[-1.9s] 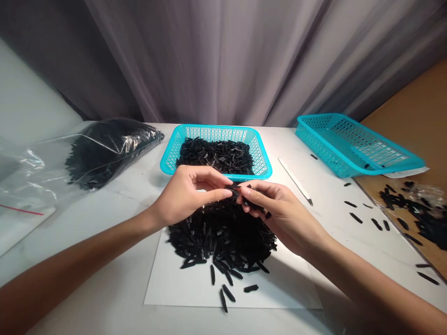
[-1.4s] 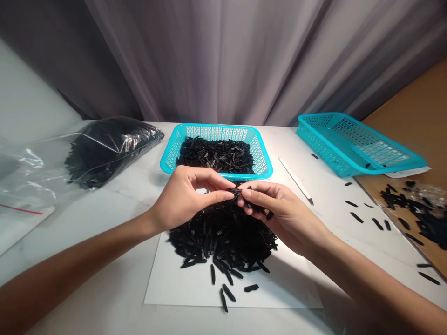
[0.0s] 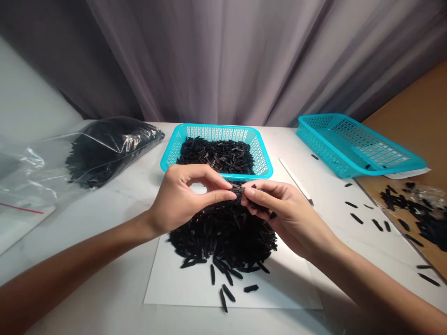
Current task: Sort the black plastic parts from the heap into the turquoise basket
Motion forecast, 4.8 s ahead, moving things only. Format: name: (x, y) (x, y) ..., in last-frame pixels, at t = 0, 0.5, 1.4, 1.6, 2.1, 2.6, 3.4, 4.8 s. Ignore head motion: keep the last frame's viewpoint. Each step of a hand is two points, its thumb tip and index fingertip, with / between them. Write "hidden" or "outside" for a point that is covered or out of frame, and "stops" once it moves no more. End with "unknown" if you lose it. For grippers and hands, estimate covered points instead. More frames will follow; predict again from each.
small bunch of black plastic parts: (247, 196) (255, 204) hidden hidden hidden hidden hidden hidden
left hand: (236, 195)/(229, 190) (213, 163)/(206, 162) (206, 176)/(208, 165) (210, 187)/(208, 156) (241, 172)/(241, 154) (229, 165)/(228, 142) (209, 229)/(216, 191) (231, 198)/(232, 193)
right hand: (241, 189)/(243, 201) (238, 188)/(234, 192) (233, 231)/(224, 196) (227, 225)/(222, 187) (214, 252)/(206, 209) (231, 289)/(205, 208) (222, 218)/(215, 204) (214, 216)/(217, 204)

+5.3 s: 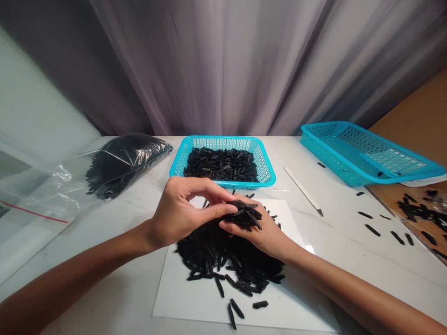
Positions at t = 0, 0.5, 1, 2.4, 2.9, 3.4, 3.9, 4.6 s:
single black plastic part: hidden hidden hidden (238, 179) (240, 179) (372, 154) hidden hidden
left hand: (234, 209)/(234, 203) (219, 158)/(215, 150) (233, 165)/(232, 159) (244, 181)/(241, 172) (244, 183)/(244, 172) (360, 136)/(364, 133) (252, 216)/(258, 215) (255, 213)/(256, 205)
right hand: (220, 224)/(225, 215) (219, 225)/(222, 214) (219, 225)/(221, 213) (219, 225)/(222, 213) (219, 226)/(222, 214) (219, 223)/(222, 212) (220, 223)/(224, 213) (222, 221)/(235, 220)

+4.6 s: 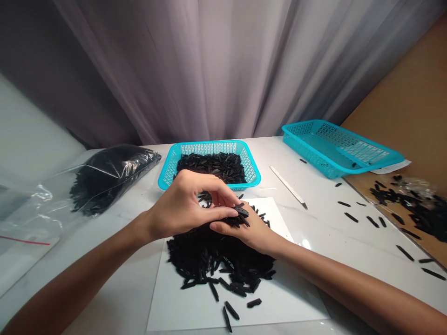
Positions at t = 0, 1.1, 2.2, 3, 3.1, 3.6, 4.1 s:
left hand: (238, 213)/(238, 205) (234, 204)/(235, 200) (223, 221)/(229, 215) (225, 204)/(232, 188) stops
right hand: (210, 224)/(223, 222) (211, 225)/(211, 215) (209, 226)/(212, 216) (210, 225)/(214, 214) (210, 226)/(214, 215) (210, 228)/(217, 220) (210, 226)/(214, 216)

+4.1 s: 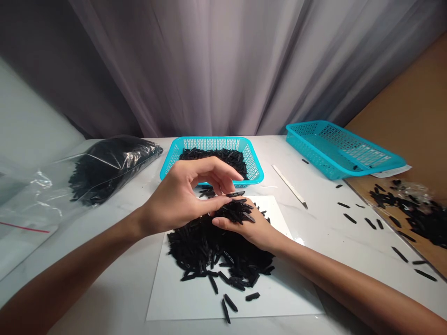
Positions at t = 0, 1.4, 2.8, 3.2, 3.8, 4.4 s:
left hand: (234, 200)/(243, 183) (221, 196)/(223, 197) (234, 211)/(241, 208) (237, 216)/(238, 214) (227, 201)/(231, 195) (225, 198)/(242, 186)

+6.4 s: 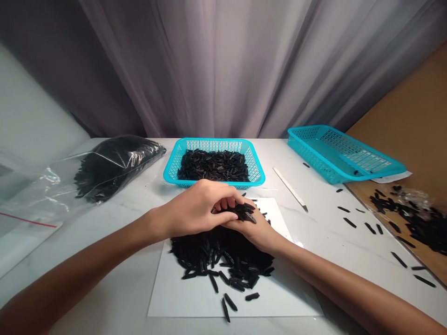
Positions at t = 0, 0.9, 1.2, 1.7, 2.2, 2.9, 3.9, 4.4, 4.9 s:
left hand: (238, 217)/(248, 207) (235, 200)/(239, 196) (235, 201)/(239, 199) (242, 195)/(235, 199) (243, 195)/(234, 199) (243, 194)/(233, 190) (220, 162)/(210, 164) (230, 210)/(235, 206) (238, 203)/(233, 195)

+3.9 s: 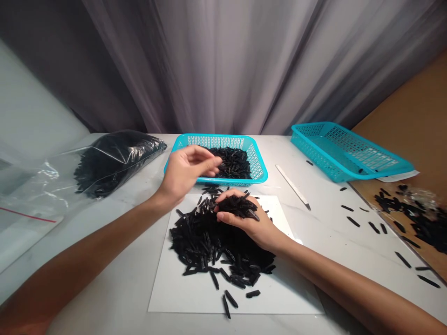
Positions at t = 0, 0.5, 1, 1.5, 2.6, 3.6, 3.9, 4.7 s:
left hand: (222, 159)/(212, 161) (232, 208)/(237, 204) (240, 200)/(235, 193) (238, 205)/(234, 194) (237, 214)/(238, 209) (238, 200)/(236, 196) (237, 202)/(236, 196) (218, 166)/(215, 147)

